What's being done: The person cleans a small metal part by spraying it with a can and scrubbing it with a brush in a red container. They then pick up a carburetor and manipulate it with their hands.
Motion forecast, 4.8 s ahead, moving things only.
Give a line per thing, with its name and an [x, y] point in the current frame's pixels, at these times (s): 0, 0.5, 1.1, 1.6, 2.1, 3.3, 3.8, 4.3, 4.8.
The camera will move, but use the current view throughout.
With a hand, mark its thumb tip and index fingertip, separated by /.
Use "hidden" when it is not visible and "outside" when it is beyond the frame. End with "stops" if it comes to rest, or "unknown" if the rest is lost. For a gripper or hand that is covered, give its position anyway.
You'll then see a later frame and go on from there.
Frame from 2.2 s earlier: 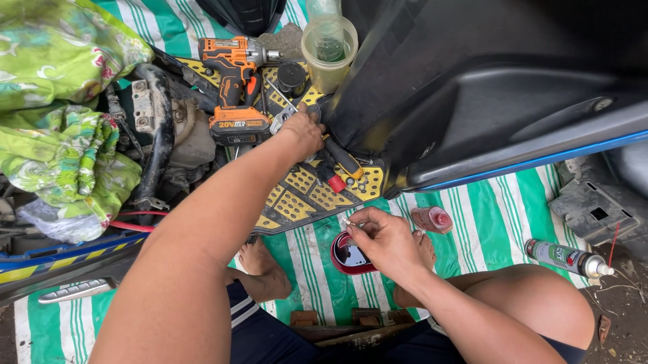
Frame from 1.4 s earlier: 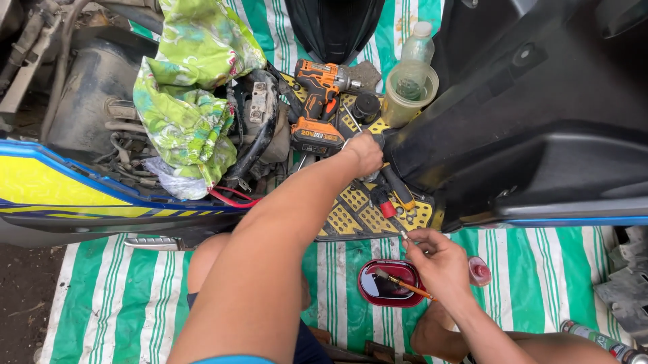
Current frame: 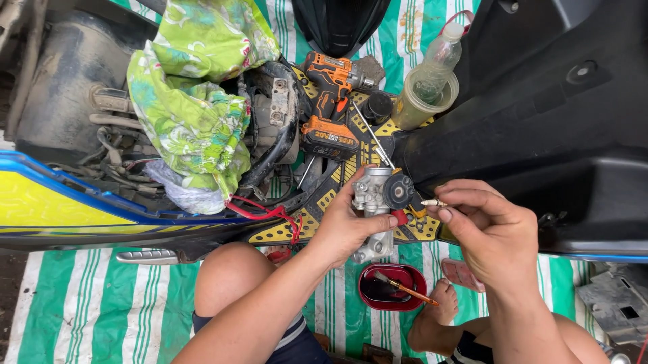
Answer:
small brass screw: [433, 203] [420, 223] [422, 223] [392, 254] [373, 273] stops
left hand: [396, 219]/[370, 168] [394, 231]/[388, 158] [391, 227]/[386, 156] [386, 232]/[388, 160] [385, 226]/[386, 157] [387, 229]/[392, 161] [388, 227]/[394, 162] [389, 231]/[397, 164] [386, 236]/[401, 168]
right hand: [437, 212]/[442, 201] [429, 233]/[437, 222] [436, 234]/[442, 223] [419, 304]/[426, 286] [378, 277]/[372, 270] [380, 275]/[377, 270] [381, 275]/[379, 272] stops

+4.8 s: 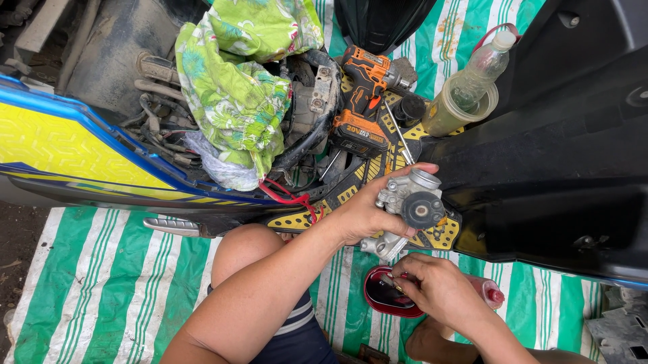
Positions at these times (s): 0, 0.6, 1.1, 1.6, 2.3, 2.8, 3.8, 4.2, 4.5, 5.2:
small brass screw: [391, 277] [390, 284] [400, 297] [441, 221] [435, 224] [431, 220] stops
left hand: [414, 237]/[436, 171] [412, 243]/[442, 177] [419, 229]/[433, 166] [418, 233]/[420, 173] [418, 234]/[420, 175] [415, 233]/[421, 173] [417, 231]/[415, 172] stops
right hand: [395, 281]/[395, 278] [399, 281]/[397, 277] [411, 297]/[406, 297] [446, 228]/[450, 232] [438, 226]/[437, 228] [432, 221]/[432, 220] [429, 218]/[437, 204] [430, 217]/[432, 211] stops

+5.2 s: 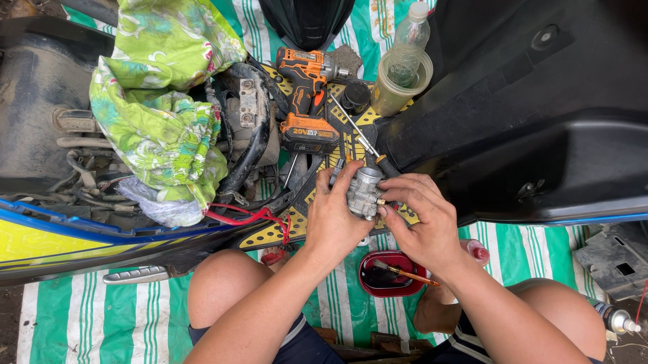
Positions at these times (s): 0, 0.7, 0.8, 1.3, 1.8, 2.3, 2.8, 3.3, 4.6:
silver metal carburetor: [364, 194] [365, 196] [366, 196] [365, 194] [364, 195] [360, 198] [366, 196] [356, 177] [363, 176]
small brass screw: [381, 201] [382, 203] [382, 202] [382, 201] [391, 202] [390, 206] [385, 201] [369, 181] [378, 183]
left hand: [376, 216]/[361, 161] [376, 215]/[361, 161] [377, 215]/[362, 162] [376, 216]/[363, 164] [376, 216]/[362, 167] [372, 215]/[359, 169] [383, 216]/[364, 171] [372, 195]/[348, 155] [378, 195]/[354, 148]
right hand: [381, 202]/[381, 196] [384, 204]/[383, 198] [382, 204]/[383, 197] [386, 200]/[383, 197] [389, 203]/[391, 200] [390, 206]/[389, 201] [389, 204]/[388, 195] [402, 272]/[402, 252] [403, 214]/[404, 203]

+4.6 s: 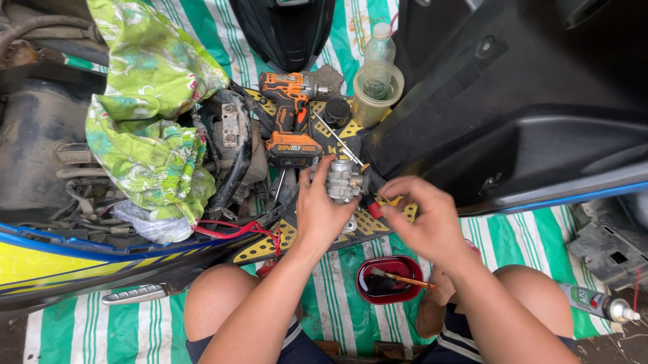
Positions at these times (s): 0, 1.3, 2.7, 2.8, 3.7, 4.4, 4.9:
silver metal carburetor: [343, 182] [352, 194] stops
small brass screw: [357, 188] [367, 198] stops
left hand: [358, 199]/[333, 157] [363, 213]/[345, 168] stops
right hand: [379, 214]/[379, 203] [370, 199]/[366, 189] [370, 198]/[366, 193] [370, 197]/[367, 191] [371, 195]/[366, 198] [373, 194]/[368, 198] [369, 198]/[370, 192]

